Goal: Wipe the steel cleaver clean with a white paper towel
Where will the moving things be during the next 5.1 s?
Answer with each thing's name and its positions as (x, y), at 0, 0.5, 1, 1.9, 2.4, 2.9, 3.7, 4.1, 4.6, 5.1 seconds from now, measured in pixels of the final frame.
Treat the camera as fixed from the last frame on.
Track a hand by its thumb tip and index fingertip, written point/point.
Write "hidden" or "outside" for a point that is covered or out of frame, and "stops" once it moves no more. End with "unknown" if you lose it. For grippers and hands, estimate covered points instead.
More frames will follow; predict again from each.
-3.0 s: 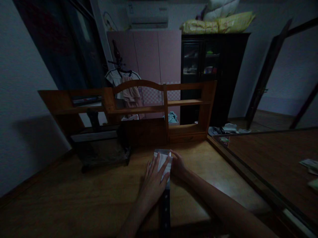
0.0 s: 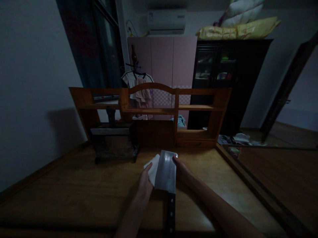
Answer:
steel cleaver with black handle: (166, 177) (166, 176) (166, 177) (169, 163) (168, 164) (168, 166) (168, 170) stops
white paper towel: (152, 169) (150, 170) (146, 165) (167, 170) (163, 179) (165, 195) (159, 207) (163, 195) (159, 210) (161, 203)
left hand: (154, 163)/(157, 161) (149, 165)/(152, 161) (144, 161)/(146, 156) (174, 180)/(178, 167) (166, 194)/(175, 181) (163, 206)/(176, 197) (165, 226)/(176, 208) (172, 212)/(177, 192) (165, 229)/(175, 211) (168, 219)/(175, 199)
right hand: (172, 156)/(167, 161) (174, 156)/(172, 159) (173, 157)/(170, 161) (180, 152)/(171, 161) (181, 152)/(172, 162) unknown

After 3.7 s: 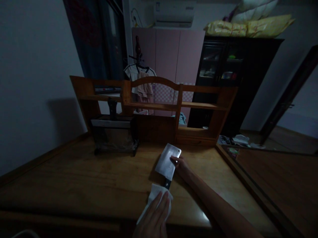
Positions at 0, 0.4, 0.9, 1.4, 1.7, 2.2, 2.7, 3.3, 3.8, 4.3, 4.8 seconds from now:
white paper towel: (157, 201) (162, 189) (157, 203) (159, 197) (161, 187) (160, 192) (162, 190) (162, 189) (160, 193) (164, 182) (160, 192)
left hand: (162, 218)/(174, 202) (170, 206)/(176, 187) (162, 222)/(173, 206) (165, 213)/(174, 194) (171, 204)/(177, 184) (167, 210)/(173, 190) (168, 204)/(175, 188) (167, 203)/(174, 187) (163, 207)/(172, 193) (171, 199)/(177, 181) (166, 211)/(175, 195)

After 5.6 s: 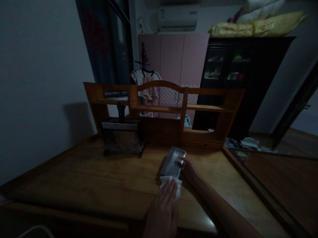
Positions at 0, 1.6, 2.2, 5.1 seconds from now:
white paper towel: (170, 186) (163, 204) (169, 190) (168, 184)
left hand: (174, 203)/(179, 184) (164, 222)/(177, 205) (173, 207)/(179, 189) (168, 202)/(174, 184)

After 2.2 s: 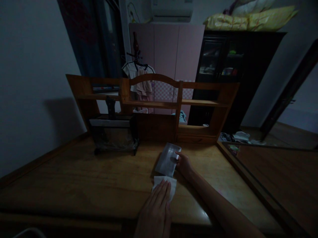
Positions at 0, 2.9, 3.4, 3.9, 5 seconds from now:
white paper towel: (164, 187) (163, 181) (158, 192) hidden (158, 206)
left hand: (168, 204)/(174, 186) (163, 200)/(169, 182) (150, 219)/(157, 204) unknown

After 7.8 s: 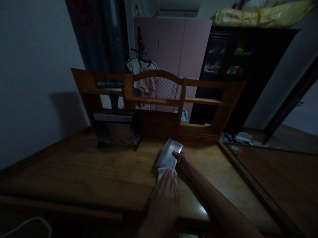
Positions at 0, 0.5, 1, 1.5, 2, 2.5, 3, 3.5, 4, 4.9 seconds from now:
white paper towel: (165, 178) (164, 174) (166, 173) (168, 174) (168, 175) (169, 177) (169, 178) (168, 179) (161, 199) (154, 214)
left hand: (176, 189)/(178, 174) (176, 187)/(180, 172) (176, 187)/(177, 172) (175, 189)/(176, 173) (164, 188)/(174, 174) (163, 190)/(174, 174) (164, 191)/(174, 175) (164, 194)/(176, 176) (156, 217)/(173, 198) (152, 230)/(166, 214)

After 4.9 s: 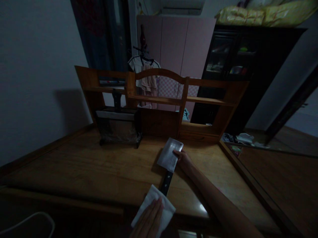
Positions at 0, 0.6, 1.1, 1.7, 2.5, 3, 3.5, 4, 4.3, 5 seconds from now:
steel cleaver with black handle: (169, 159) (169, 159) (170, 159) (170, 157) (169, 159) (169, 157) (169, 157) (184, 162) (193, 165) (181, 157)
white paper towel: (155, 210) (155, 207) (161, 199) (167, 177) (160, 201) (167, 182) (168, 184) (170, 191) (180, 188) (175, 183)
left hand: (152, 225)/(166, 210) (153, 222)/(166, 205) (160, 214)/(172, 197) (164, 193)/(175, 174) (159, 215)/(171, 198) (164, 200)/(178, 179) (160, 203)/(178, 180) (160, 206)/(175, 187) (175, 203)/(186, 186) (170, 198)/(180, 176)

